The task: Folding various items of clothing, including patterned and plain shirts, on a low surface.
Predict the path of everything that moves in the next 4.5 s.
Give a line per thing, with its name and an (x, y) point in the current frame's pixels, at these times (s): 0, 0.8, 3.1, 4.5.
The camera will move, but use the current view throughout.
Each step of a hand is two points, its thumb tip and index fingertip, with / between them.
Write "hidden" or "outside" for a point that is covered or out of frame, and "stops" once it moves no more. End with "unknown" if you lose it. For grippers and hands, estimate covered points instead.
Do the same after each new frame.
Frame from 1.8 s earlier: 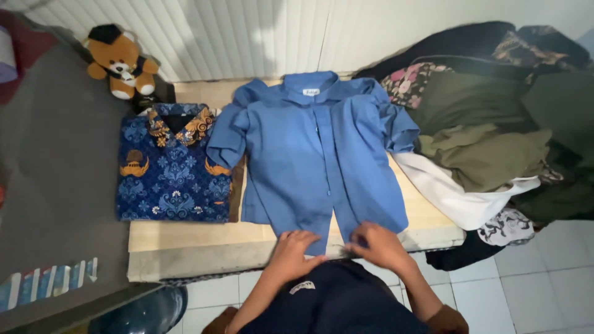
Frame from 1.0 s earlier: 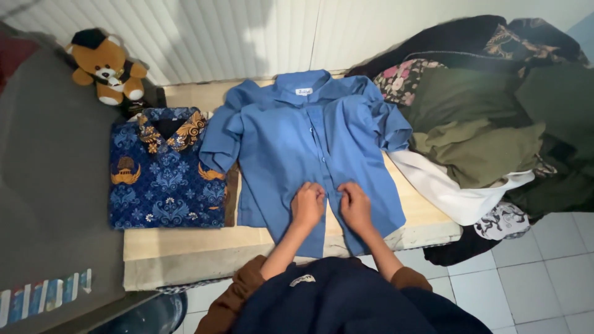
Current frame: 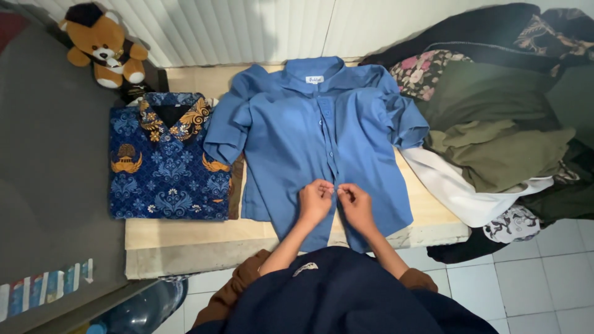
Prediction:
plain blue button-up shirt: (322, 148) (324, 148) outside (276, 103)
right hand: (340, 190)/(341, 187) (333, 192)/(337, 192) outside (332, 190)/(330, 186)

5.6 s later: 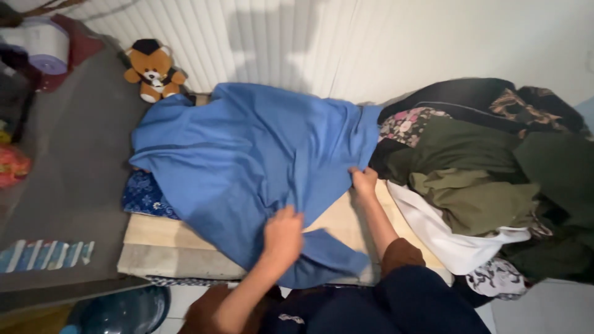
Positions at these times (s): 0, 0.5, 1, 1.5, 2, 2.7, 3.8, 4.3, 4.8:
plain blue button-up shirt: (265, 172) (242, 178) (247, 175) (241, 171) (243, 166) (292, 185) (265, 175) (260, 163) (272, 169)
left hand: (296, 229)/(299, 224) (201, 273)/(212, 267) (199, 256)/(211, 249) (189, 229)/(187, 220) (152, 189)/(143, 175) (188, 223)/(192, 186) (188, 259)/(199, 246) (185, 156)/(182, 125) (161, 208)/(148, 209)
right hand: (349, 168)/(349, 166) (358, 164)/(368, 156) (353, 217)/(352, 205) (357, 189)/(356, 186) (383, 212)/(384, 205) (529, 166)/(535, 163) (406, 245)/(390, 228) (386, 189)/(386, 184) (403, 200)/(405, 201)

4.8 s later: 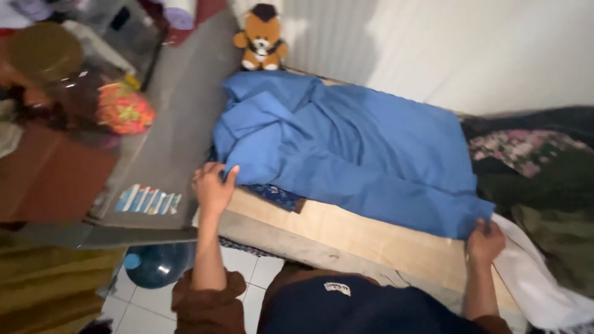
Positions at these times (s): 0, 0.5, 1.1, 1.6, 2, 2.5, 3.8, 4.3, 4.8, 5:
left hand: (237, 168)/(224, 166) (221, 167)/(215, 173) (228, 180)/(221, 171) (223, 167)/(214, 174) (231, 166)/(219, 161) (227, 157)/(222, 167) (345, 182)/(334, 175) (367, 216)/(370, 193) (364, 210)/(360, 181) (364, 211)/(360, 181)
right hand: (475, 218)/(477, 219) (484, 213)/(494, 220) (272, 149)/(281, 121) (301, 134)/(310, 113) (325, 158)/(332, 161) (345, 167)/(355, 177) (455, 199)/(468, 209) (377, 223)/(385, 198) (469, 200)/(481, 187) (470, 183)/(482, 184)

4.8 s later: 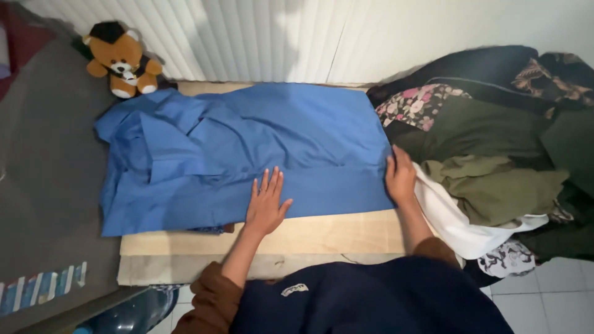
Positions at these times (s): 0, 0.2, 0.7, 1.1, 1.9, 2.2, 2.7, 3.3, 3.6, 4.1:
left hand: (291, 200)/(279, 173) (291, 202)/(279, 174) (290, 204)/(278, 175) (290, 204)/(278, 176) (279, 178)/(270, 158) (279, 179)/(267, 157) (288, 173)/(280, 157) (294, 174)/(288, 166) (283, 171)/(282, 165) (242, 195)/(213, 179)
right hand: (382, 160)/(389, 145) (382, 143)/(393, 140) (393, 153)/(391, 148) (390, 156)/(388, 154) (389, 155)/(396, 162) (394, 157)/(400, 164) (385, 134)/(389, 135) (309, 190)/(305, 175) (374, 167)/(389, 146) (321, 183)/(330, 158)

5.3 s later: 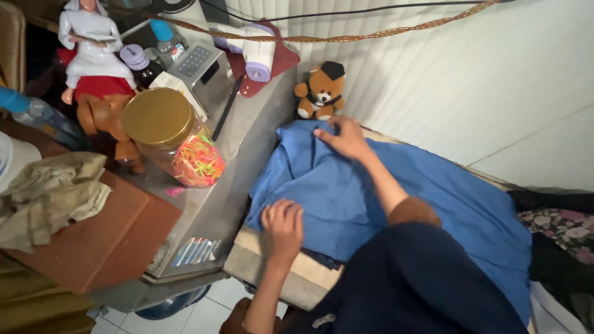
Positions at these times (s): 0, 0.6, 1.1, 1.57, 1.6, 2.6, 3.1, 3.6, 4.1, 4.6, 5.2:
plain blue button-up shirt: (390, 199) (393, 210) (401, 208) (394, 210) (394, 210) (392, 209) (402, 201) (402, 191) (419, 220) (396, 232) (373, 228)
left hand: (298, 211)/(295, 206) (286, 204)/(269, 185) (269, 211)/(275, 206) (305, 195)/(294, 201) (304, 194)/(294, 201) (392, 156)/(390, 147) (405, 146)/(412, 132) (381, 116)/(388, 114) (364, 138)/(377, 136) (355, 251)/(354, 227) (364, 183)/(360, 171)
right hand: (319, 130)/(330, 127) (391, 206)/(397, 204) (387, 258)/(387, 255) (392, 173)/(389, 182) (391, 172)/(390, 183) (468, 210)/(475, 200) (428, 156)/(423, 137) (547, 185)/(545, 178) (567, 241)/(572, 232) (507, 322)/(506, 301) (525, 243)/(517, 248)

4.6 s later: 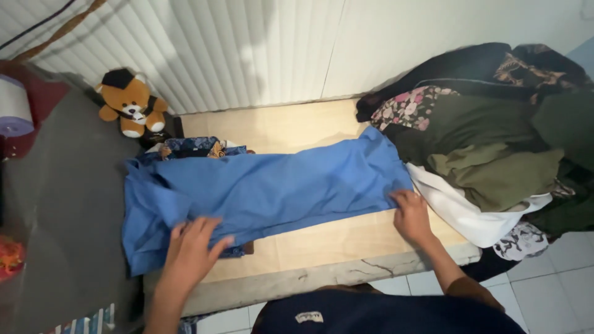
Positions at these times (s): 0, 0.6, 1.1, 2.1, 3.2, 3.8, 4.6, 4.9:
left hand: (230, 239)/(218, 218) (222, 168)/(213, 160) (219, 165)/(214, 163) (248, 159)/(243, 153) (262, 143)/(255, 147) (232, 155)/(213, 143) (154, 254)/(141, 253) (150, 167)/(158, 174)
right hand: (399, 205)/(389, 190) (396, 129)/(396, 137) (354, 152)/(355, 141) (356, 143)/(365, 129) (392, 159)/(398, 159) (345, 162)/(355, 142) (245, 229)/(225, 210) (249, 228)/(225, 227)

